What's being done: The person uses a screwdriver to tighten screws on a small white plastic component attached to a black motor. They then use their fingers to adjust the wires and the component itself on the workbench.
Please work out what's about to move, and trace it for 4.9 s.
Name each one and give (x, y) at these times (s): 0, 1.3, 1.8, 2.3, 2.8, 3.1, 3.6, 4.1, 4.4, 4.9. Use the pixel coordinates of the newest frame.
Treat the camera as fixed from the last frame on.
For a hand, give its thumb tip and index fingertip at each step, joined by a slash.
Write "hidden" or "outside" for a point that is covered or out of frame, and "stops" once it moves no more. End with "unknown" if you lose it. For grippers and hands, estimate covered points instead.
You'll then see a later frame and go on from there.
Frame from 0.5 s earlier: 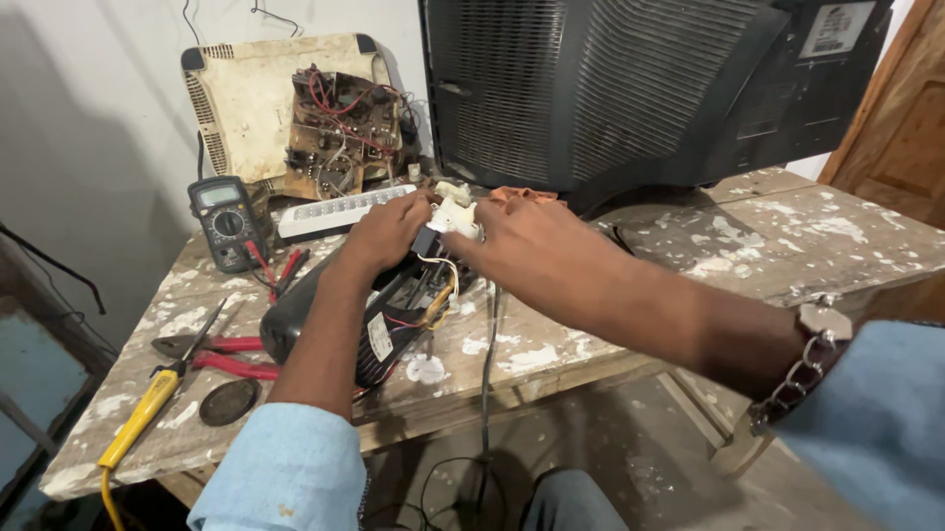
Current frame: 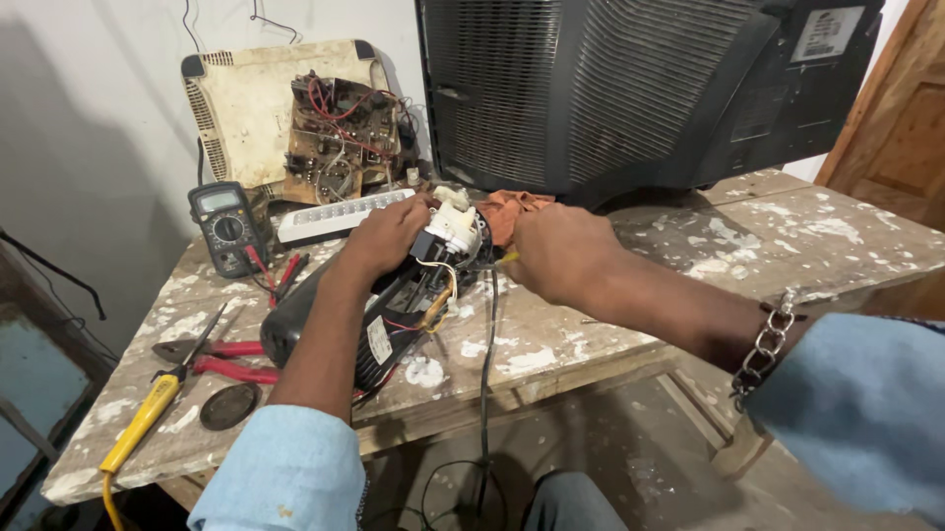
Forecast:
yellow-handled screwdriver: (508, 258) (482, 247) hidden hidden hidden (477, 258) (468, 251) hidden hidden hidden
right hand: (508, 272)/(540, 264) (457, 272)/(501, 247) (493, 261)/(494, 262) (468, 299)/(482, 300) (457, 287)/(412, 257) (466, 270)/(442, 224) (460, 265)/(493, 252) (497, 264)/(494, 262) (485, 283)/(489, 278) (490, 254)/(456, 194)

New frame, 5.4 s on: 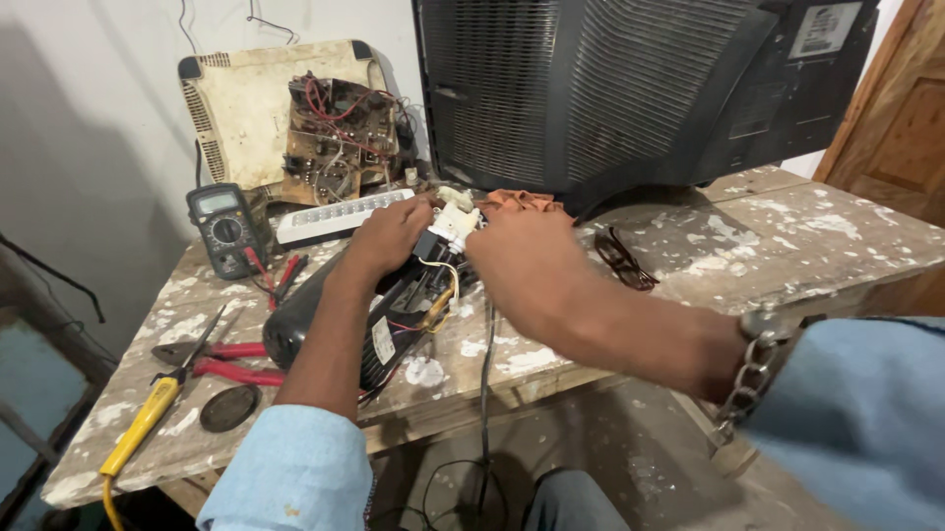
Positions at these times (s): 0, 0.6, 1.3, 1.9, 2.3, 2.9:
right hand: (505, 267)/(502, 266) (459, 287)/(435, 268) (462, 257)/(497, 259) (477, 273)/(479, 272) (446, 313)/(456, 298) (481, 258)/(473, 212)

